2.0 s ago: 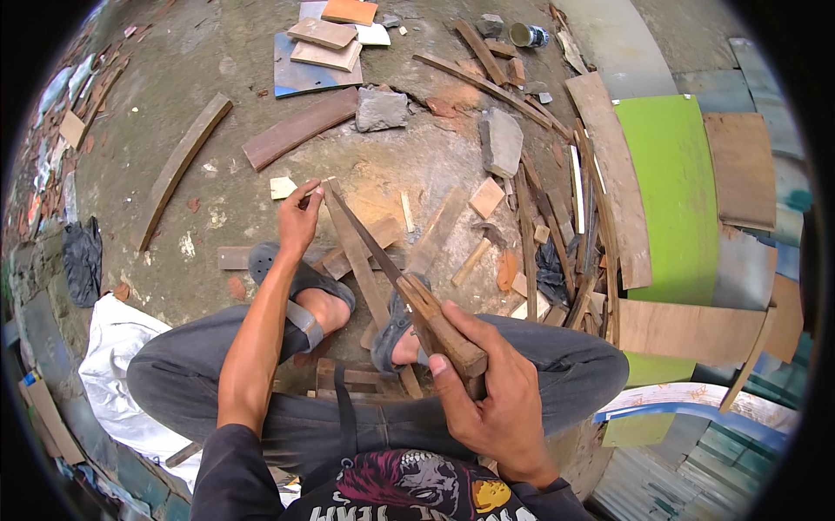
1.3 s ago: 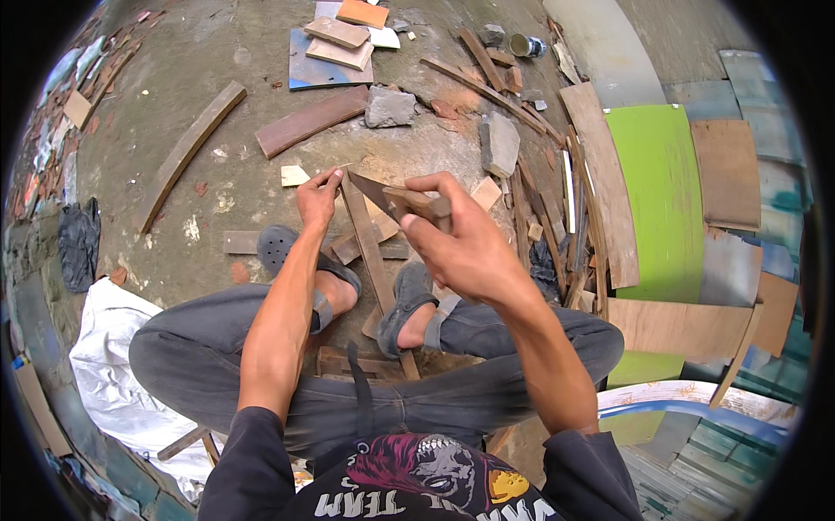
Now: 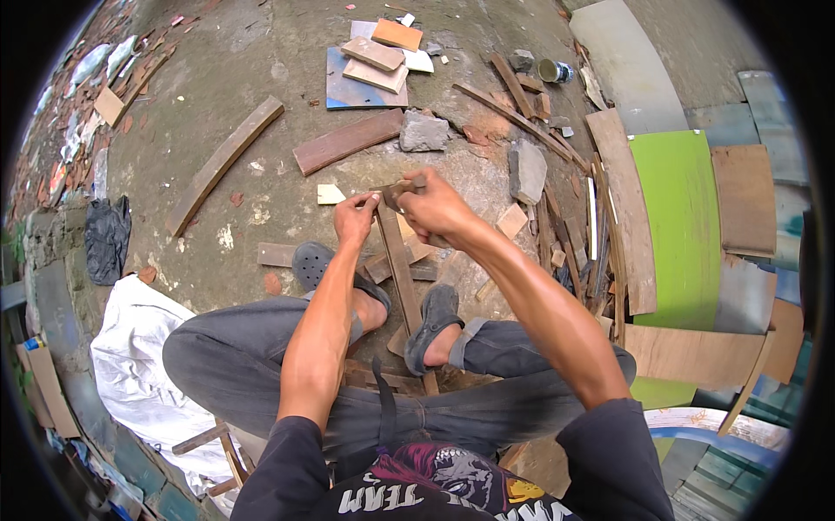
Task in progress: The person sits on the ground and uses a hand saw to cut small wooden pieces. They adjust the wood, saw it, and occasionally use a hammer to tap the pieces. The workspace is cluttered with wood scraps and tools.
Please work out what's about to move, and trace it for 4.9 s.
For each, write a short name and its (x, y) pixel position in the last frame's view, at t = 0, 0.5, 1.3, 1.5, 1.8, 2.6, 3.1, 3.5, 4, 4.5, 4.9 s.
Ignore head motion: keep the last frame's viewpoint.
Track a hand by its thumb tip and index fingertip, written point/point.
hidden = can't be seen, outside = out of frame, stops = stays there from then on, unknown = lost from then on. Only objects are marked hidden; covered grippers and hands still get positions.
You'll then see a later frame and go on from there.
hand saw with wooden handle: (398, 191) (390, 193) (396, 208) (392, 204) (400, 197) (414, 215) (429, 206) (491, 256) (592, 243) (586, 240) (602, 297)
long brown wooden beam: (404, 280) (404, 289) (397, 292) (402, 292) (409, 291) (400, 294) (423, 297) (419, 296) (433, 273) (437, 271) (437, 298)
left hand: (377, 196)/(373, 194) (380, 197)/(376, 196) (372, 196)/(366, 194) (372, 195)/(368, 193) (378, 197)/(373, 196) (364, 194)/(361, 193) (366, 195)/(361, 195) (361, 193)/(354, 191) (357, 198)/(348, 195) (347, 187)/(349, 196) (385, 231)/(357, 224)
right hand: (405, 199)/(409, 178) (399, 206)/(407, 187) (415, 207)/(416, 182) (404, 206)/(411, 186) (405, 205)/(411, 185) (427, 213)/(428, 187) (403, 210)/(408, 187) (469, 255)/(465, 218) (542, 327)/(551, 296) (521, 323)/(529, 297) (518, 322)/(529, 294)

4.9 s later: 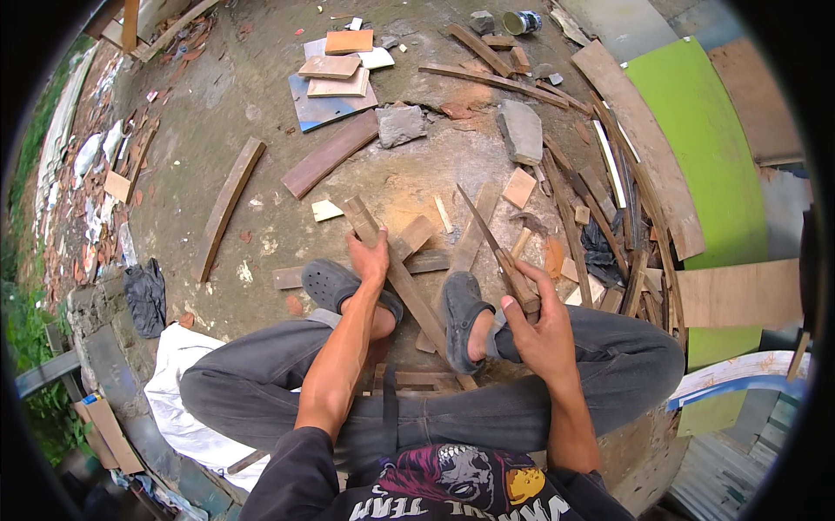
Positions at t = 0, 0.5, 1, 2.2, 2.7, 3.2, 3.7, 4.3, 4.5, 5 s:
hand saw with wooden handle: (500, 255) (517, 333) (475, 224) (415, 237) stops
claw hammer with wooden handle: (524, 236) (524, 236) (524, 236) (522, 234) (527, 154) (402, 208) (407, 126) (409, 185) (426, 122) (395, 145)
long brown wooden beam: (408, 289) (431, 320) (448, 290) (396, 279) (395, 293) (383, 287) (383, 280) stops
left hand: (384, 230)/(357, 230) (374, 217)/(369, 207) (425, 247)/(375, 231) (431, 256)/(384, 234) (430, 244)/(395, 222) (423, 252)/(393, 223) stops
right hand: (509, 300)/(520, 265) (484, 298)/(493, 263) (452, 289)/(453, 262) (517, 243)/(519, 249) (516, 183)/(520, 189) (415, 226)/(422, 235) (415, 162)/(422, 174) (425, 205)/(429, 213) (416, 155)/(420, 164) (412, 173)/(418, 180)

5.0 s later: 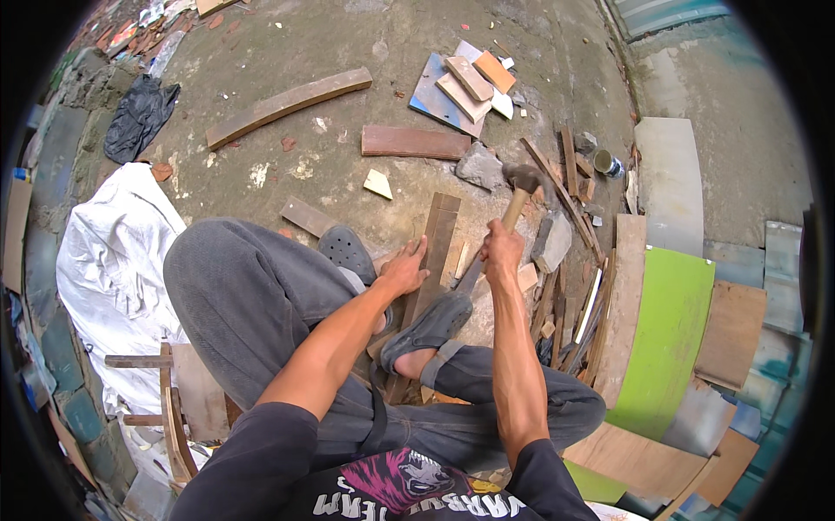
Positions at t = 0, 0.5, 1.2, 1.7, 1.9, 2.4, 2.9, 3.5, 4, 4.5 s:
claw hammer with wooden handle: (517, 202) (477, 226) (477, 212) (620, 233) (486, 217) (631, 226) (654, 201) (574, 197) (484, 222) (575, 326)
left hand: (427, 275)/(423, 236) (428, 276)/(425, 238) (426, 275)/(425, 238) (421, 278)/(422, 242) (422, 276)/(424, 240) (418, 279)/(421, 241) (418, 280)/(420, 242) (415, 284)/(420, 247) (416, 281)/(419, 245) (417, 259)/(409, 238)
right hand: (493, 223)/(492, 231) (460, 245)/(458, 253) (457, 234)/(456, 242) (563, 200)/(552, 215) (464, 235)/(464, 242) (577, 186)/(565, 202) (603, 191)/(599, 205) (542, 212)/(541, 220) (457, 244)/(456, 251) (556, 363)/(560, 369)

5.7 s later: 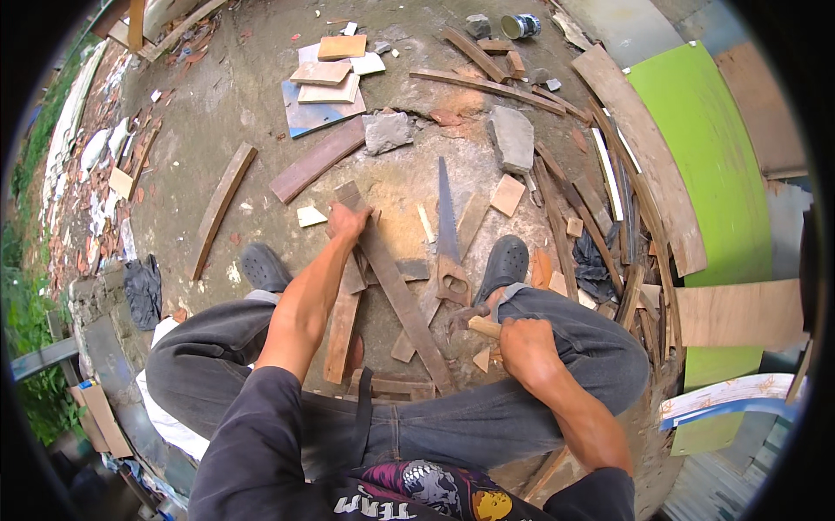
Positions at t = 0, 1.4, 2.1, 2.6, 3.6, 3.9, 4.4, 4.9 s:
claw hammer with wooden handle: (484, 326) (484, 316) (500, 276) (444, 197) (409, 96) (392, 181) (427, 98) (556, 252)
long brown wooden beam: (394, 287) (399, 286) (421, 289) (409, 263) (408, 264) (408, 264) (408, 264) (419, 290)
left hand: (374, 208)/(331, 206) (388, 214)/(360, 207) (425, 249)/(400, 217) (404, 261)/(413, 230) (366, 271)/(345, 245) (370, 271)/(347, 245) (372, 264)/(351, 240) (414, 240)/(396, 227)
right hand: (507, 344)/(509, 337) (506, 338)/(520, 326) (525, 307)/(547, 301) (462, 221)/(484, 227) (384, 127)/(390, 145) (400, 203)/(410, 213) (442, 139)/(453, 149) (590, 276)/(609, 262)

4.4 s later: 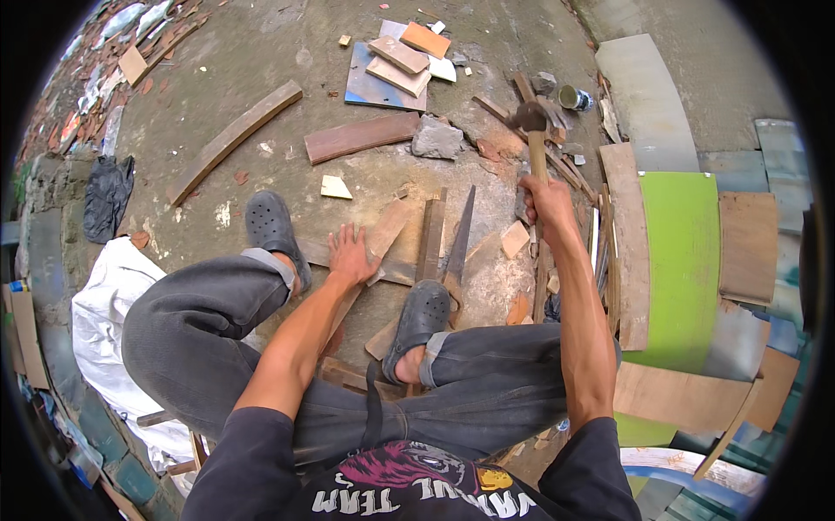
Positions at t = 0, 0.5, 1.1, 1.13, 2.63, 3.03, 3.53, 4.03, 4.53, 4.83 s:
hand saw with wooden handle: (458, 254) (458, 254) (458, 254) (458, 254) (500, 232) (584, 224) (591, 223) (441, 220) (397, 224) (408, 225)
claw hammer with wooden handle: (536, 147) (589, 309) (509, 286) (509, 289) (500, 304) stops
long brown wooden beam: (427, 271) (422, 298) (423, 297) (422, 298) (587, 186) (690, 274) (405, 207) (306, 269) stops
left hand: (378, 257)/(362, 226) (428, 249)/(410, 230) (441, 237)/(410, 232) (441, 238)/(409, 233) (633, 82)/(570, 5) (697, 198)/(721, 114) (425, 203)/(449, 148) (330, 266)/(335, 222) (326, 274)/(330, 225) (327, 275)/(332, 228)
right hand: (524, 182)/(527, 194) (604, 329)/(617, 323) (520, 300)/(523, 299) (518, 303)/(521, 301) (502, 263)/(511, 255) (594, 240)/(591, 240) (579, 237)/(580, 237) (425, 252)/(440, 245) (358, 273)/(380, 262) (372, 266)/(395, 260)

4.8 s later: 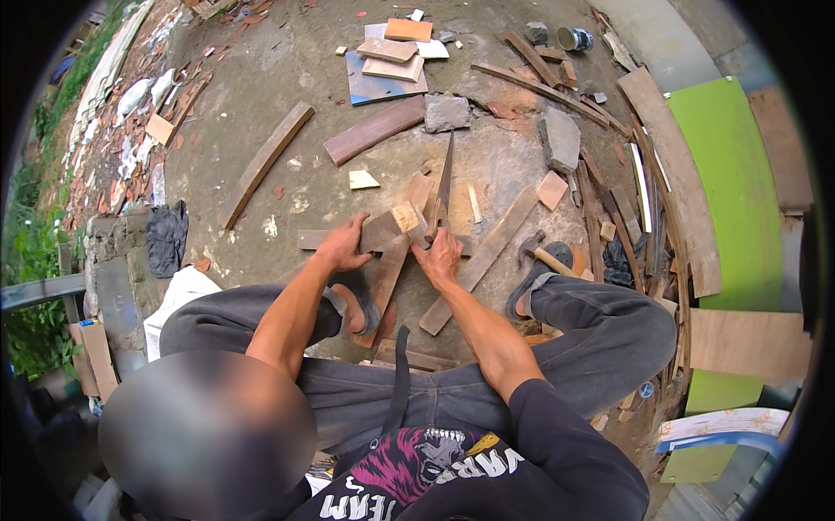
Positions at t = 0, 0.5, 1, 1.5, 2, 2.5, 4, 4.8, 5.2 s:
hand saw with wooden handle: (441, 198) (476, 175) (541, 136) (506, 117) (466, 184) (433, 213) (420, 214) (432, 235) (436, 243)
long brown wooden beam: (346, 250) (350, 248) (330, 223) (343, 242) (365, 237) stops
left hand: (369, 256)/(366, 213) (376, 253)/(372, 214) (359, 223)/(348, 188) (395, 239)/(381, 201) (408, 231)/(391, 207) (405, 196)/(400, 199) (395, 202)/(389, 209) stops
right hand: (413, 243)/(434, 233) (466, 212)/(480, 213) (535, 158)/(546, 169) (513, 143)/(526, 169) (478, 227)/(471, 229) (454, 267)/(457, 280) (439, 256)/(448, 284) (450, 272)/(450, 290) (452, 282)/(453, 304)

